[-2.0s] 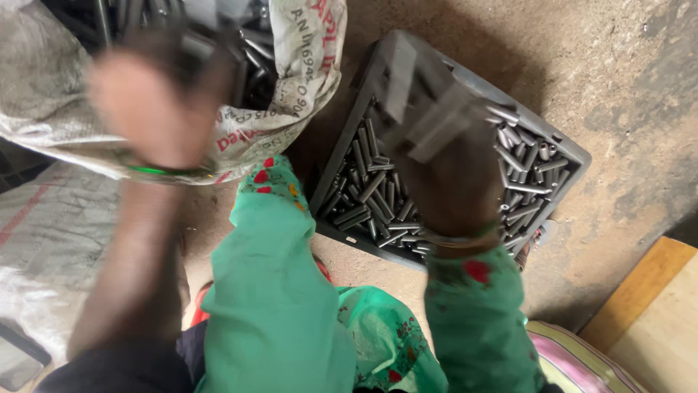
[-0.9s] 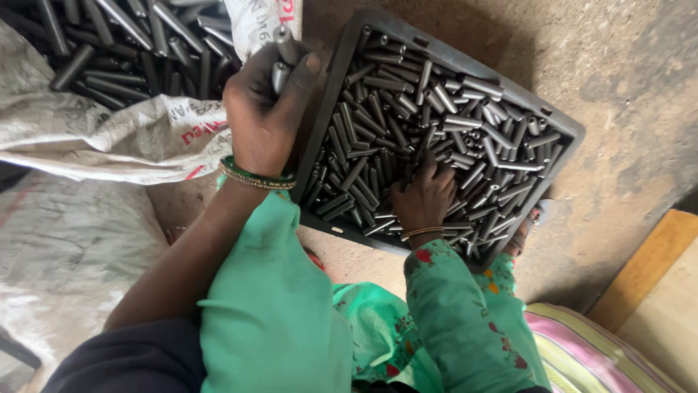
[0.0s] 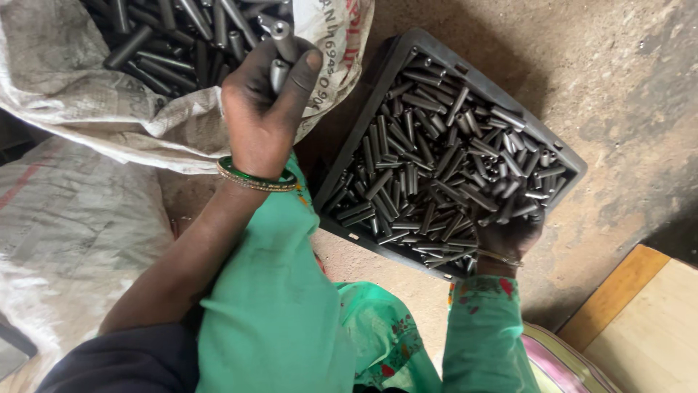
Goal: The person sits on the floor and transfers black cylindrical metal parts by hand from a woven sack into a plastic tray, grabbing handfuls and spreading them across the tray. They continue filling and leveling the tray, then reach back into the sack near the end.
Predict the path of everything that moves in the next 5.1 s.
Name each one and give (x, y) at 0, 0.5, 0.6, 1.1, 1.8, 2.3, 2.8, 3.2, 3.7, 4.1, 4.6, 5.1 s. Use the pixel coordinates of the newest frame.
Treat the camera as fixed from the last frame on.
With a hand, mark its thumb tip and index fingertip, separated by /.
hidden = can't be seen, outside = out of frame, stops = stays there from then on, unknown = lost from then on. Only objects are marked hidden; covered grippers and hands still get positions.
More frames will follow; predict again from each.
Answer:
handful of black metal tubes: (280, 55) (196, 20) (137, 13) (307, 74) hidden hidden hidden hidden hidden hidden hidden hidden
handful of black metal tubes: (502, 203) (494, 176) (481, 141) hidden hidden hidden hidden hidden hidden hidden hidden hidden
handful of black metal tubes: hidden hidden hidden hidden (434, 178) (459, 208) (463, 167) hidden hidden hidden hidden hidden
handful of black metal tubes: hidden hidden hidden hidden (385, 166) (392, 164) (278, 48) hidden hidden hidden hidden hidden
handful of black metal tubes: hidden hidden hidden hidden hidden hidden hidden hidden hidden hidden (478, 206) (492, 211)
handful of black metal tubes: hidden hidden hidden hidden hidden hidden hidden hidden hidden hidden (425, 129) (421, 81)
left hand: (312, 57)/(314, 62) (234, 10)/(227, 46) outside/(173, 37) (330, 68)/(336, 44) (370, 178)/(368, 174) (399, 178)/(392, 156) (292, 54)/(280, 37) outside (387, 207)/(417, 143) (395, 169)/(418, 146) (422, 136)/(418, 133) (440, 78)/(419, 87)
right hand: (544, 199)/(525, 184) (554, 158)/(523, 139) (552, 113)/(493, 98) (439, 164)/(495, 148) (409, 183)/(427, 169) (481, 201)/(481, 183) (499, 121)/(467, 160) (423, 87)/(404, 40) (392, 244)/(430, 204) (385, 239)/(408, 199) (473, 198)/(476, 195) (548, 197)/(505, 185)

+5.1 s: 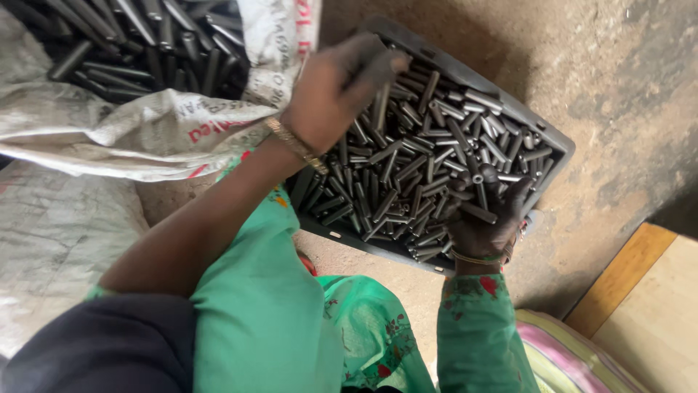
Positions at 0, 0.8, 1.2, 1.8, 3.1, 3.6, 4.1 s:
handful of black metal tubes: hidden hidden (427, 164) (440, 187) hidden hidden hidden
handful of black metal tubes: hidden hidden (368, 114) (371, 121) (190, 55) hidden hidden
left hand: (399, 63)/(383, 75) (375, 136)/(367, 92) (360, 134)/(366, 116) (358, 141)/(366, 133) (202, 46)/(177, 34) (360, 143)/(362, 135) (352, 135)/(355, 128)
right hand: (535, 179)/(488, 171) (453, 151)/(484, 133) (395, 153)/(457, 147) (450, 166)/(450, 161) (428, 130)/(433, 112) (378, 180)/(423, 136) (383, 163)/(411, 140)

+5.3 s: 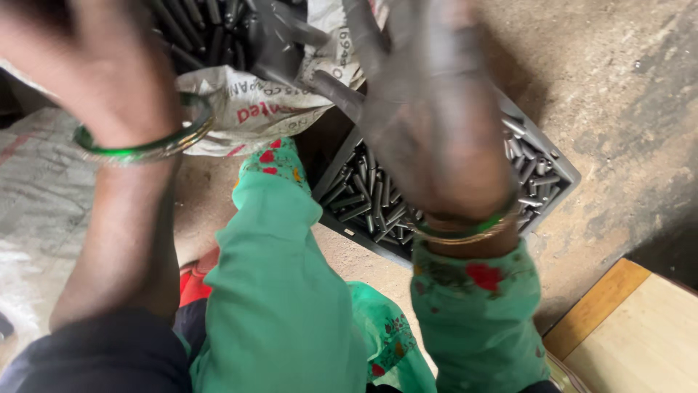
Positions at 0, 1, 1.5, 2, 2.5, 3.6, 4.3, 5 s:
handful of black metal tubes: hidden (446, 130) (477, 191) (477, 194) hidden hidden hidden hidden
handful of black metal tubes: hidden hidden hidden hidden hidden (449, 183) (457, 207) (458, 159)
handful of black metal tubes: hidden hidden hidden hidden hidden (419, 103) (424, 82) outside
left hand: outside (374, 157)/(379, 137) (379, 155)/(384, 142) (398, 142)/(390, 126) unknown
right hand: (494, 89)/(455, 38) (408, 142)/(433, 115) (490, 179)/(483, 167) (524, 185)/(480, 170) (429, 153)/(455, 89) (445, 176)/(452, 172) (510, 205)/(471, 179) (525, 133)/(465, 120)

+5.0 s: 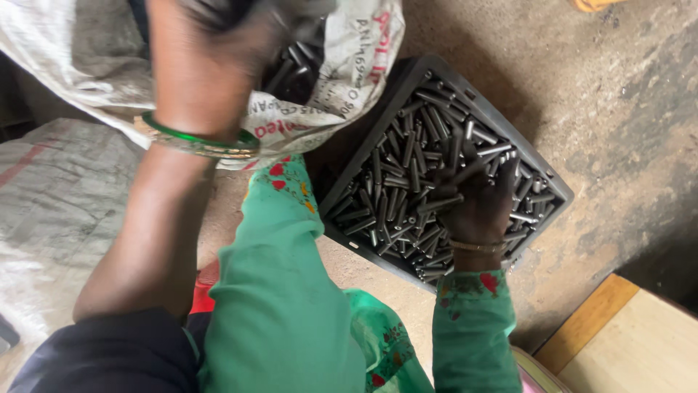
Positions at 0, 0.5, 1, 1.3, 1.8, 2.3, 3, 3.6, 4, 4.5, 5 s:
handful of black metal tubes: hidden hidden hidden (431, 189) (478, 223) (494, 189) hidden hidden hidden hidden hidden
handful of black metal tubes: hidden hidden hidden (438, 160) (449, 167) (421, 105) hidden hidden hidden hidden hidden
handful of black metal tubes: hidden hidden hidden hidden hidden hidden hidden (425, 193) (466, 229) hidden hidden
handful of black metal tubes: hidden hidden hidden hidden hidden hidden hidden (417, 131) (421, 144) (432, 118) (429, 111)
left hand: (291, 8)/(292, 1) (300, 39)/outside (414, 178)/(439, 136) (415, 179)/(450, 167) (429, 173)/(437, 168) (418, 123)/(421, 94) (412, 137)/(413, 118) (404, 157)/(415, 136) (421, 156)/(414, 143) (435, 132)/(437, 104) (431, 124)/(428, 103)
right hand: (523, 153)/(468, 140) (523, 132)/(503, 110) (405, 189)/(457, 181) (409, 189)/(443, 182) (506, 234)/(488, 212) (563, 195)/(501, 151) (417, 197)/(466, 171) (409, 197)/(431, 188) (476, 221)/(478, 216) (417, 217)/(437, 170) (441, 189)/(451, 182)

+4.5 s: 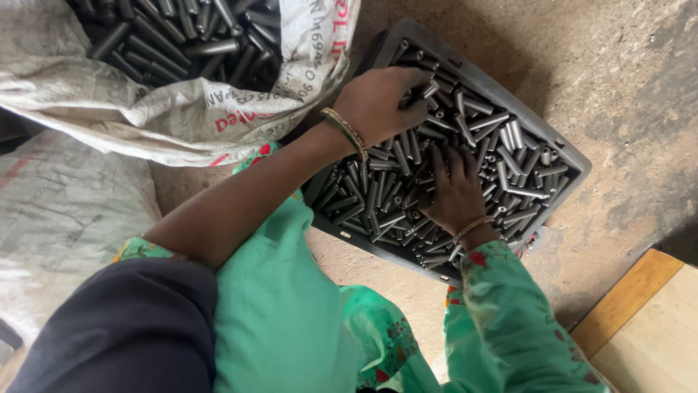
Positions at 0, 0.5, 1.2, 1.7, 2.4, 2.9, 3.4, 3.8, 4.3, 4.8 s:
handful of black metal tubes: (420, 93) (410, 84) (118, 8) hidden hidden hidden hidden hidden hidden hidden
handful of black metal tubes: hidden (455, 170) (444, 130) hidden hidden hidden hidden hidden hidden hidden
handful of black metal tubes: hidden hidden hidden hidden (428, 182) (462, 208) (402, 101) hidden hidden hidden
handful of black metal tubes: hidden hidden hidden hidden (412, 127) (409, 137) (207, 24) hidden hidden hidden
handful of black metal tubes: hidden hidden hidden hidden hidden hidden hidden hidden (428, 174) (449, 190)
left hand: (423, 107)/(424, 76) (412, 98)/(409, 76) outside (386, 111)/(378, 84) (402, 145)/(408, 141) (398, 150)/(399, 143) (233, 28)/(212, 16) (379, 69)/(350, 45) (394, 128)/(397, 119) (399, 137)/(397, 128)
right hand: (420, 201)/(436, 149) (446, 170)/(456, 161) (524, 92)/(428, 82) (445, 179)/(484, 167) (416, 182)/(433, 172) (519, 197)/(478, 180) (471, 108)/(426, 64) (465, 158)/(490, 147) (401, 173)/(457, 161) (451, 184)/(462, 172)

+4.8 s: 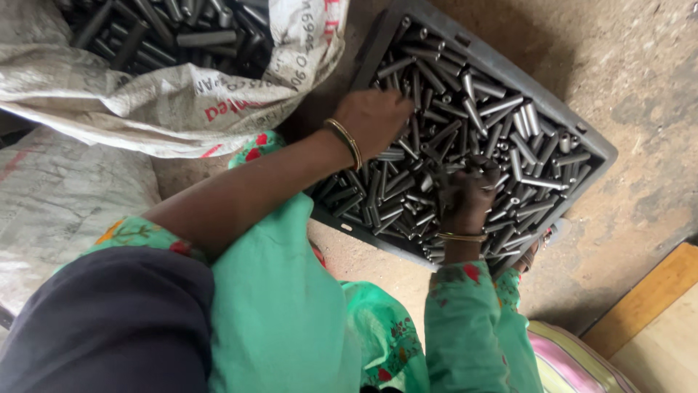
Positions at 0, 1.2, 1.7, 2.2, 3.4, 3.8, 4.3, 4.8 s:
handful of black metal tubes: hidden hidden (438, 149) (463, 162) (329, 23) hidden hidden hidden
handful of black metal tubes: hidden hidden hidden (405, 130) hidden (407, 109) (393, 91) (395, 78)
handful of black metal tubes: hidden hidden hidden hidden hidden hidden (437, 151) (478, 188)
left hand: (404, 125)/(402, 115) (152, 2)/outside (395, 151)/(399, 138) (391, 148)/(396, 134) (400, 159)/(396, 158) (422, 116)/(418, 104) (408, 96)/(401, 86) (411, 85)/(405, 76)
right hand: (460, 174)/(472, 161) (468, 91)/(477, 59) (400, 160)/(456, 130) (448, 156)/(459, 148) (564, 15)/outside (435, 154)/(475, 131) (411, 158)/(445, 133) (528, 191)/(484, 161)

